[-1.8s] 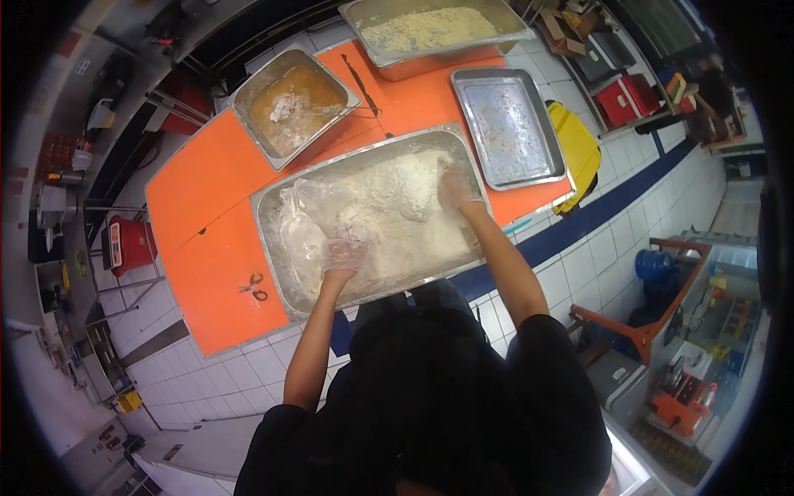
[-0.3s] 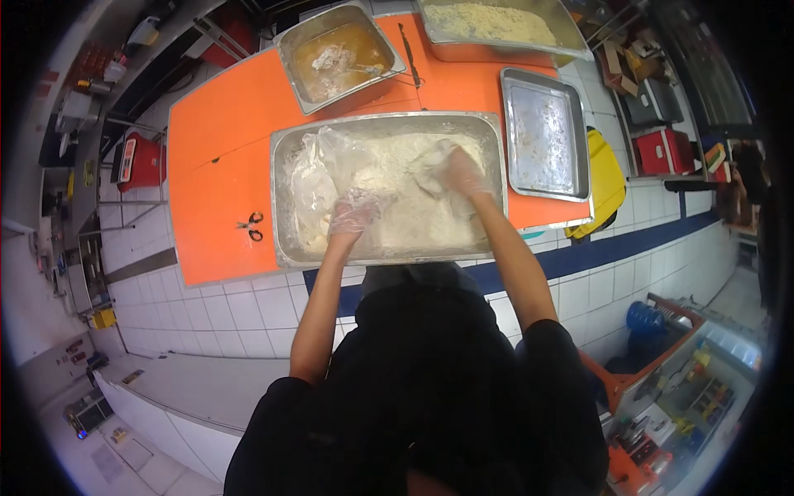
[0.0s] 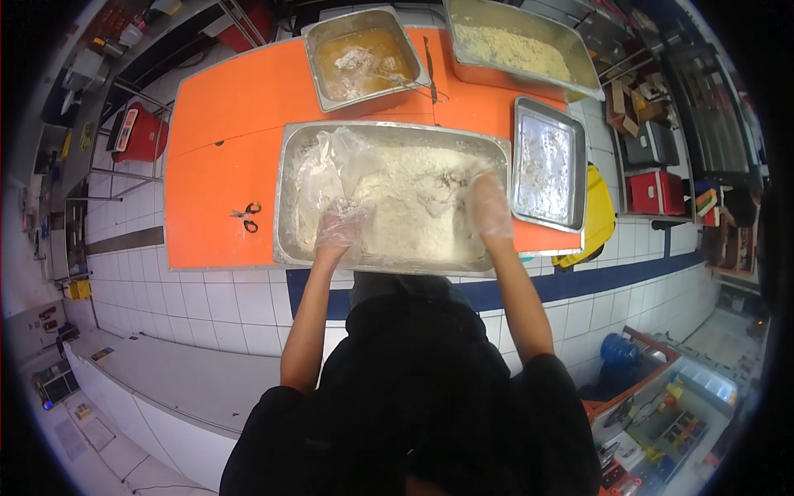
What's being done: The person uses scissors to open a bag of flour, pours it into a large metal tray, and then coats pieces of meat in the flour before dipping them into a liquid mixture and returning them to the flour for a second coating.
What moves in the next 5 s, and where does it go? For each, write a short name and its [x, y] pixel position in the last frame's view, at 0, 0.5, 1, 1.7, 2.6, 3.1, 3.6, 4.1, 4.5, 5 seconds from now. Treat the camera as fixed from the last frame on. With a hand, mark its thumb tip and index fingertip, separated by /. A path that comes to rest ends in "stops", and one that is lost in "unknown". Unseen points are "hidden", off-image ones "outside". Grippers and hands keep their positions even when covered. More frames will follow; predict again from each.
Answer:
handful of floured chicken pieces: [352, 211] [376, 190] [379, 193] [368, 189] [404, 200] [353, 61] [348, 75] stops
left hand: [360, 215]/[358, 212] [390, 199]/[390, 190] [391, 202]/[385, 190] [371, 197]/[369, 183] [405, 206]/[408, 191] [340, 66]/[342, 56] [426, 141]/[425, 126] [423, 215]/[430, 187] [394, 207]/[397, 183] [420, 199]/[427, 190]
right hand: [471, 187]/[476, 177] [431, 201]/[441, 181] [463, 189]/[470, 182] [443, 207]/[441, 198] [450, 195]/[463, 187] [339, 80]/[354, 80] [457, 237]/[461, 235] [441, 246]/[452, 249] [442, 224]/[457, 230] [443, 218]/[456, 227]

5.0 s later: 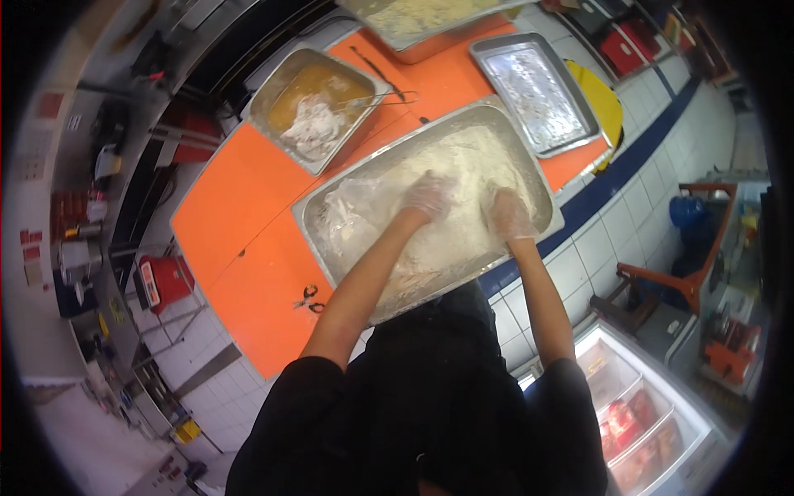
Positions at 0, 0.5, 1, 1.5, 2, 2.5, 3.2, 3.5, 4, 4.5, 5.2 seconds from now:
handful of floured chicken pieces: hidden [475, 182] [503, 169] [435, 127] [314, 109] hidden hidden hidden hidden hidden hidden
left hand: [455, 196]/[455, 184] [473, 184]/[468, 171] [447, 202]/[440, 200] [455, 238]/[448, 235] [461, 244]/[437, 214] [449, 205]/[438, 184] [452, 223]/[444, 205] [418, 215]/[414, 211] [460, 215]/[457, 215] [470, 235]/[470, 224] [425, 223]/[436, 213]
right hand: [484, 201]/[499, 201] [479, 196]/[483, 182] [501, 186]/[503, 181] [431, 133]/[434, 131] [338, 119]/[341, 105] [465, 189]/[461, 181] [466, 222]/[462, 206] [495, 201]/[489, 182] [473, 207]/[482, 175] [470, 207]/[455, 185] [476, 202]/[466, 193]

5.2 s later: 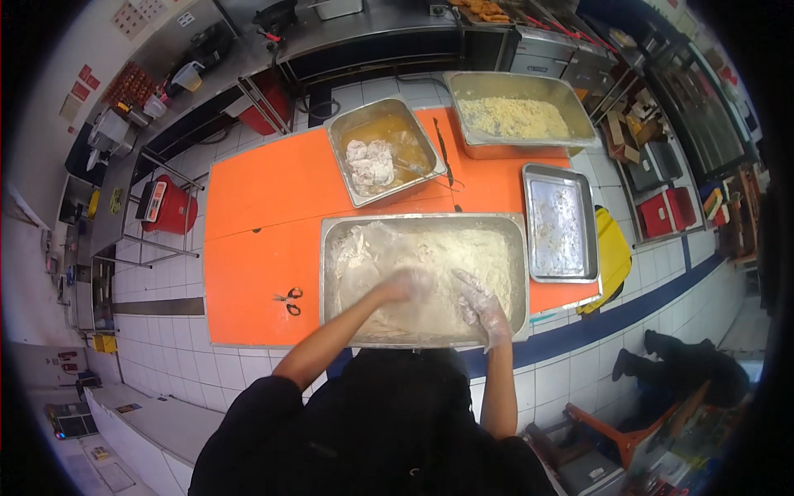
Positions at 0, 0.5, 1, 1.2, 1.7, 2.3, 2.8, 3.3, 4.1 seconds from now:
small square steel pan of egg wash: [385, 150] [392, 150] [392, 154] [395, 161] [408, 166] stops
wire mesh skimmer: [411, 166] [404, 165] [407, 174] [410, 181] [414, 192] [427, 177] [430, 129] [403, 162] [435, 160]
left hand: [419, 289]/[431, 285] [379, 322]/[384, 308] [380, 322]/[383, 308] [381, 320]/[385, 307] [391, 319]/[384, 309] [391, 323]/[392, 314] [392, 316]/[393, 313] [377, 323]/[381, 313] [370, 319]/[372, 309]
right hand: [467, 289]/[463, 278] [411, 163]/[410, 160] [431, 193]/[429, 191] [425, 197]/[424, 197] [433, 212]/[433, 211] [441, 190]/[447, 189] [470, 149]/[474, 154] [435, 185]/[440, 187] [449, 165]/[452, 167]

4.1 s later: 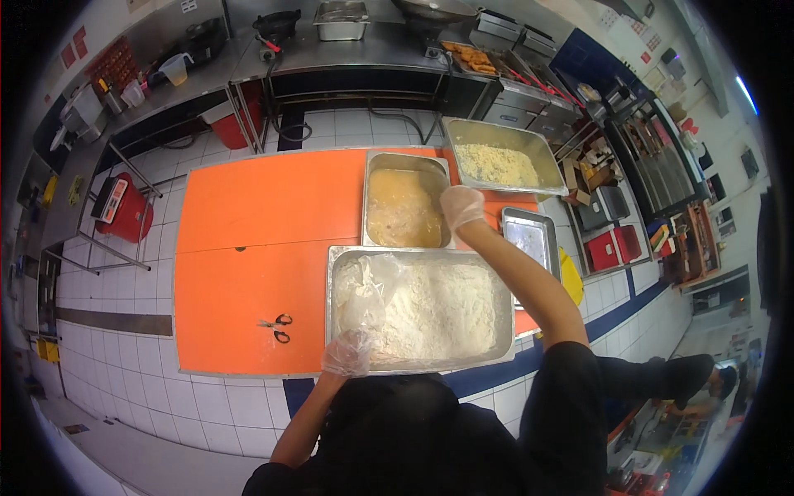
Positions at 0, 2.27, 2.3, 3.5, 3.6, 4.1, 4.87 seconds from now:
wire mesh skimmer: [437, 198] [430, 214] [430, 214] [399, 209] [403, 207] [406, 209] [417, 202]
handful of wet raw chicken pieces: hidden hidden hidden hidden hidden [398, 188] [383, 176]
left hand: [365, 347]/[366, 337] [365, 358]/[363, 348] [364, 359]/[362, 348] [362, 318]/[359, 312] [369, 285]/[366, 272] [408, 225]/[408, 179] [373, 201]/[378, 189]
right hand: [452, 204]/[453, 207] [462, 231]/[463, 232] [461, 234]/[463, 235] [407, 232]/[416, 235] [414, 229]/[420, 237] stops

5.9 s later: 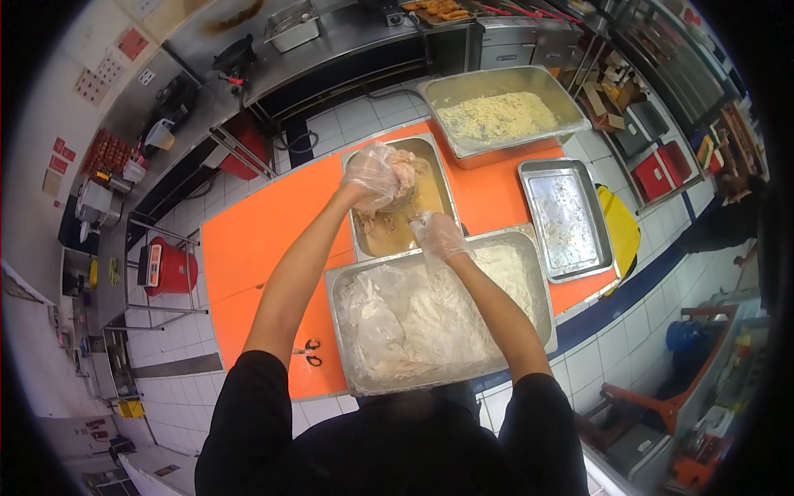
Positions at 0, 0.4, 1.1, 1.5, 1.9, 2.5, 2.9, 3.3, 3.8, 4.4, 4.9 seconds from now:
handful of wet raw chicken pieces: [397, 171] [388, 157] [394, 196] [481, 330] [495, 310] stops
handful of wet raw chicken pieces: hidden hidden hidden hidden hidden [384, 165] [393, 166] [379, 153] [466, 298] [459, 290] [459, 290]
left hand: [401, 176]/[401, 159] [392, 160]/[390, 142] [391, 204]/[386, 199] [477, 328]/[479, 323] [476, 359]/[480, 329] [394, 189]/[390, 150] [400, 167]/[393, 165] [386, 149]/[384, 148] [472, 314]/[474, 294] [410, 193]/[387, 185] [414, 182]/[400, 162]
right hand: [414, 225]/[425, 229] [415, 225]/[427, 230] [413, 226]/[426, 232] [414, 225]/[425, 229] [415, 227]/[424, 232] [410, 226]/[415, 232] [424, 232]/[433, 236] [425, 236]/[439, 239] [438, 228]/[450, 231] stops

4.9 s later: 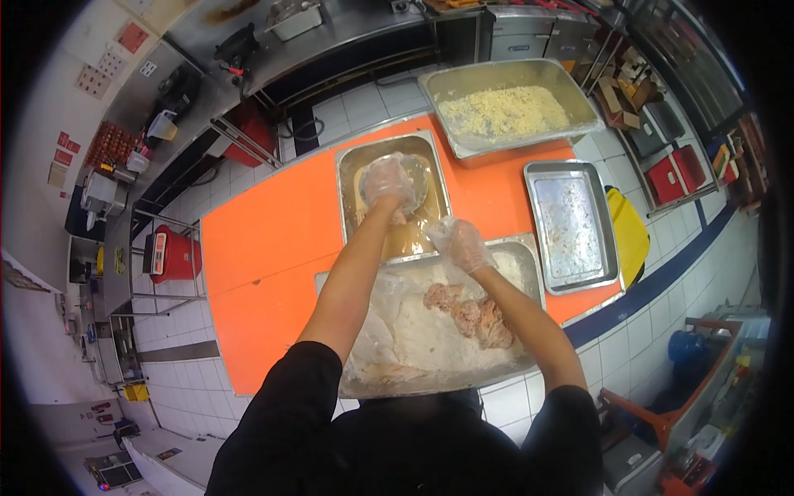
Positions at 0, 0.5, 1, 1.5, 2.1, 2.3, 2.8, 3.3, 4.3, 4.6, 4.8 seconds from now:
wire mesh skimmer: [408, 186] [396, 184] [395, 185] [381, 198] [389, 191] [380, 197] [407, 153] [412, 173] [393, 218] stops
handful of wet raw chicken pieces: [390, 186] [380, 183] [379, 173] [420, 259] [438, 296] [438, 296] hidden hidden hidden hidden hidden
small raw chicken piece: hidden hidden hidden hidden [392, 188] [387, 190] [442, 294] [437, 297] hidden hidden hidden
left hand: [410, 180]/[396, 159] [377, 163]/[387, 167] [367, 157]/[371, 154] [424, 264]/[419, 252] [379, 199]/[380, 178] [379, 202]/[378, 191] [456, 287]/[441, 295] [476, 330]/[472, 306] [357, 243]/[340, 231] [386, 226]/[360, 196] [399, 235]/[384, 214]
right hand: [433, 234]/[445, 231] [430, 233]/[444, 233] [432, 233]/[441, 229] [428, 233]/[439, 232] [440, 231]/[454, 234] [428, 233]/[444, 236] [444, 174]/[448, 170] [463, 180]/[465, 174] [442, 228]/[455, 228] stops

